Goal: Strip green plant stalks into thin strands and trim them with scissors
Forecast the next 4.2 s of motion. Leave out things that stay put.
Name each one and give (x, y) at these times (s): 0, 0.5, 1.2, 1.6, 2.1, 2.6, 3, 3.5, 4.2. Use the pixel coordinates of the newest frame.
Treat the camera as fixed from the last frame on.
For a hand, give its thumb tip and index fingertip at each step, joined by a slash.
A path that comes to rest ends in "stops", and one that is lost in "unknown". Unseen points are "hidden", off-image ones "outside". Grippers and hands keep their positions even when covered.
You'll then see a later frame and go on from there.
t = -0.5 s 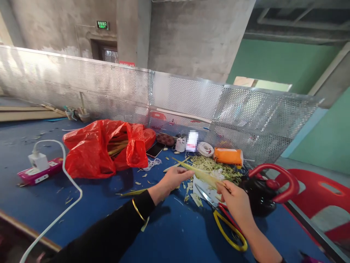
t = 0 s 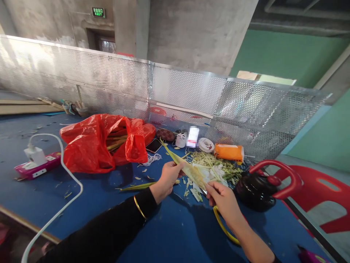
pale green plant stalk: (187, 168) (182, 163) (192, 171) (195, 179) (185, 167) (184, 165) (191, 176) (191, 176) (191, 178)
scissors with red and yellow handles: (221, 218) (221, 218) (221, 218) (221, 218) (221, 207) (224, 201) (223, 206) (222, 205) (219, 205)
left hand: (186, 163)/(185, 166) (186, 165)/(184, 168) (205, 180)/(196, 200) (192, 179)/(192, 187) (190, 170)/(186, 173) (188, 166)/(186, 171) (195, 178)/(192, 183) (197, 172)/(195, 181) (197, 176)/(194, 187)
right hand: (205, 183)/(207, 194) (218, 178)/(214, 182) (210, 182)/(210, 190) (214, 193)/(213, 187) (234, 214)/(219, 191) (216, 208)/(213, 188) (213, 207)/(211, 191) (211, 204)/(210, 193) (209, 205)/(205, 193)

